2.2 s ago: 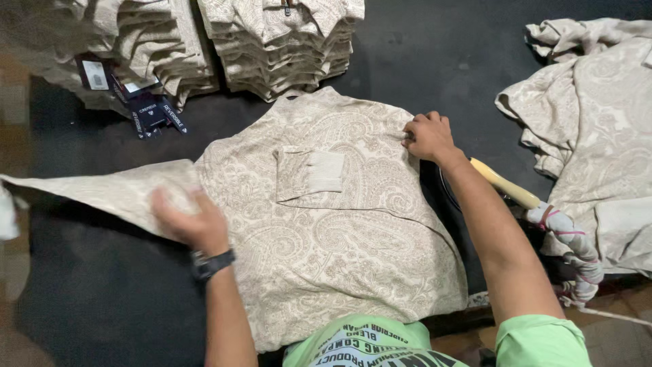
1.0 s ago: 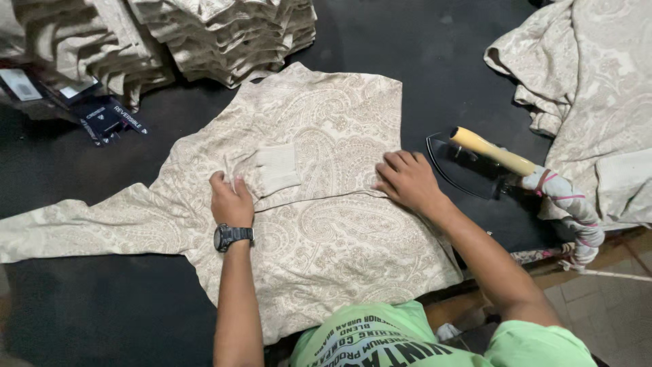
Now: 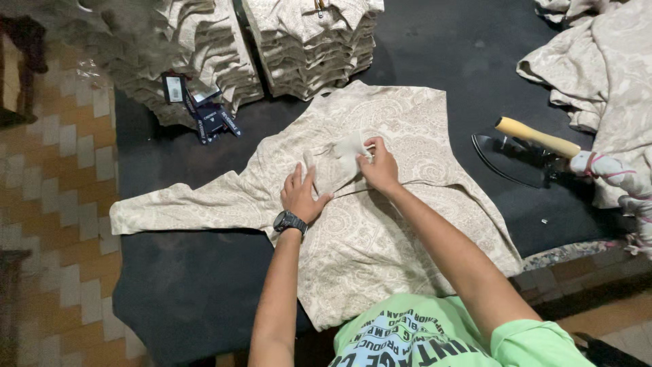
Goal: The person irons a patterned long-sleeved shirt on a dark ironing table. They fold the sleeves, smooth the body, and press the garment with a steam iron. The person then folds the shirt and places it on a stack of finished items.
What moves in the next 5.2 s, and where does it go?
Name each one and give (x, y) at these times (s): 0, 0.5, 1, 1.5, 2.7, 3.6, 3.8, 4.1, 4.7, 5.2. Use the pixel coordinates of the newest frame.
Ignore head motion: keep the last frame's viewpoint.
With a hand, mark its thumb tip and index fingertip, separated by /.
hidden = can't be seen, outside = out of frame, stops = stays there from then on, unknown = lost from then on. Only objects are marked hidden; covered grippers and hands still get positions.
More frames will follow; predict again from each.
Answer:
beige paisley zip-neck shirt: (372, 199) (371, 200) (364, 204) (367, 204) (375, 192) (381, 196) (375, 199) (376, 205) (387, 196) (383, 195)
left hand: (331, 195)/(312, 166) (343, 196)/(324, 156) (262, 158)/(250, 157) (182, 204)/(181, 207) (267, 155)/(261, 157) (291, 236)/(289, 226) (282, 245)/(288, 233) (307, 237)/(296, 233) (444, 154)/(429, 134) (441, 130)/(431, 133)
right hand: (357, 156)/(366, 145) (369, 168)/(369, 159) (368, 195)/(371, 182) (368, 193)/(372, 182) (457, 144)/(453, 142) (413, 167)/(408, 157) (416, 177)/(416, 166) (513, 247)/(521, 239) (493, 268)/(488, 269) (501, 323)/(499, 310)

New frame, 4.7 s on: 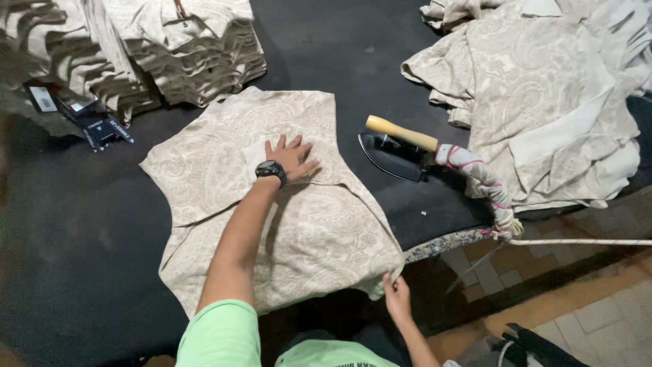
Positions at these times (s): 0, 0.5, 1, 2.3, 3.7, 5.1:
beige paisley zip-neck shirt: (275, 204) (262, 202) (244, 215) (248, 206) (260, 199) (265, 209)
left hand: (319, 161)/(310, 143) (327, 140)/(320, 143) (277, 200)/(261, 186) (195, 183)/(194, 187) (201, 134)/(191, 133) (259, 316)/(256, 319)
right hand: (386, 271)/(385, 272) (371, 323)/(372, 311) (334, 320)/(336, 305) (272, 319)/(271, 314) (279, 110)/(283, 102) (351, 275)/(352, 276)

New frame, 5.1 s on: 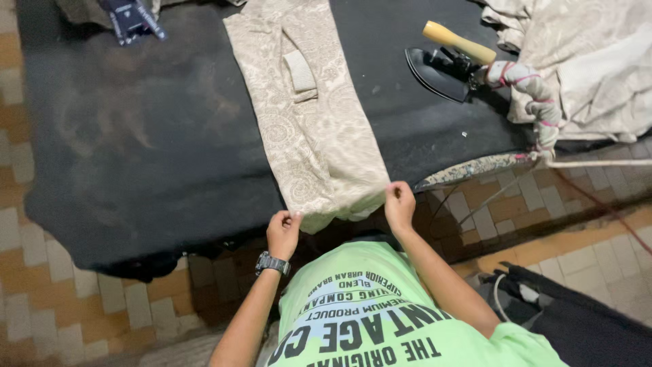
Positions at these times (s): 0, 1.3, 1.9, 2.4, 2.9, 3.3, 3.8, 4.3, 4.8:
beige paisley zip-neck shirt: (311, 112) (321, 124) (324, 121) (329, 135) (328, 140) (330, 138) (322, 106) (328, 114) (313, 72)
left hand: (299, 215)/(294, 219) (315, 235)/(313, 229) (311, 223)/(305, 224) (322, 244)/(315, 240) (314, 273)/(328, 255) (312, 242)/(319, 229) (299, 207)/(281, 207) (310, 223)/(303, 216) (254, 88)/(260, 76)
right hand: (389, 185)/(389, 186) (332, 226)/(337, 212) (372, 210)/(379, 209) (381, 229)/(384, 221) (398, 245)/(385, 237) (390, 213)/(385, 207) (387, 189)/(396, 182) (411, 193)/(410, 186) (397, 56)/(391, 50)

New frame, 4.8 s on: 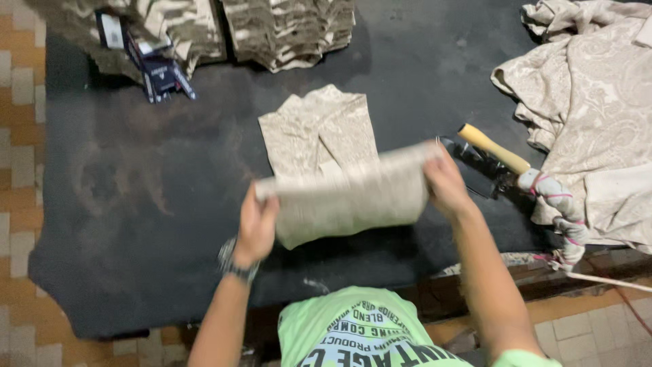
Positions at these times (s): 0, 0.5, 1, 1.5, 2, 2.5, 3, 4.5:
beige paisley zip-neck shirt: (336, 178) (327, 166) (326, 160) (322, 161) (328, 153) (335, 167) (329, 169) (329, 172)
steam iron with wooden handle: (482, 163) (482, 163) (482, 163) (482, 163) (475, 154) (388, 145) (296, 131) (487, 159)
left hand: (273, 200)/(280, 186) (268, 134)/(271, 134) (293, 190)/(292, 191) (285, 218)/(273, 209) (293, 228)/(285, 223) (306, 236)/(304, 237) (297, 232)/(302, 238) (274, 131)/(272, 146)
right hand: (425, 163)/(419, 153) (364, 108)/(362, 115) (379, 169)/(379, 174) (385, 187)/(386, 179) (484, 151)/(502, 129) (399, 142)/(389, 111) (311, 122)/(274, 97) (361, 122)/(369, 126)

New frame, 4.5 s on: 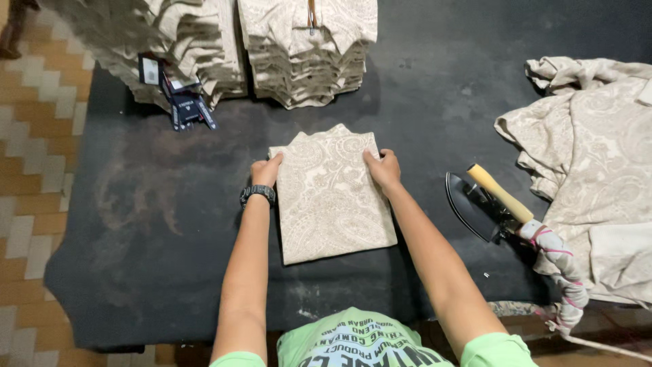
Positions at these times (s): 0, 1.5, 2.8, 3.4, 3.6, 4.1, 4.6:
steam iron with wooden handle: (484, 206) (484, 206) (484, 206) (477, 197) (460, 180) (289, 178) (309, 222)
left hand: (282, 154)/(278, 168) (290, 253)/(276, 253) (268, 148)/(265, 153) (290, 243)/(283, 251) (294, 242)/(287, 251) (287, 250)/(293, 257) (276, 252)/(274, 251)
right hand: (364, 154)/(372, 158) (384, 228)/(391, 222) (362, 130)/(370, 134) (487, 201)/(499, 181) (462, 179)/(477, 168) (287, 174)/(283, 156) (316, 212)/(306, 204)

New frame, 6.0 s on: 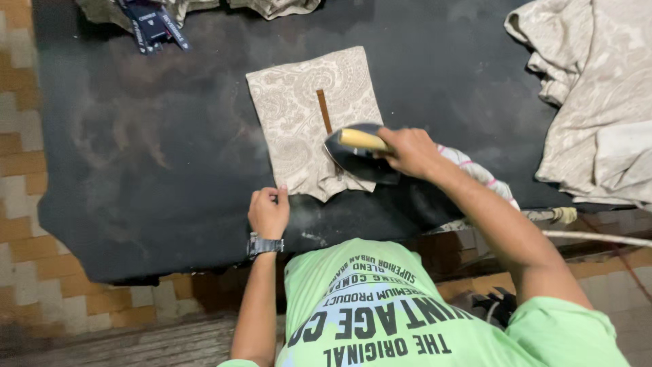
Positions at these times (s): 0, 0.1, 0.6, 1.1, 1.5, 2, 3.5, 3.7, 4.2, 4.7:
beige paisley zip-neck shirt: (316, 122) (316, 122) (316, 122) (316, 122) (319, 132) (333, 57) outside stops
steam iron with wooden handle: (364, 153) (343, 158) (408, 152) (496, 121) stops
second beige paisley shirt: (601, 92) (601, 92) (601, 92) (601, 92) (601, 92) (601, 92) (601, 92) (601, 92) (650, 66) (642, 41)
left hand: (281, 188)/(275, 195) (282, 190)/(276, 196) (267, 199)/(255, 197) (308, 161)/(287, 139) (278, 140)/(262, 142) (269, 9)/(267, 7) (345, 163)/(341, 149) (349, 164)/(343, 149) (354, 162)/(349, 146) (354, 150)/(348, 141)
right hand: (374, 157)/(378, 142) (354, 163)/(355, 146) (419, 174)/(414, 131) (361, 156)/(375, 129) (366, 129)/(372, 126) (392, 18)/(386, 7) (534, 78)/(545, 74) (587, 91)/(634, 65) (621, 85)/(628, 77) outside

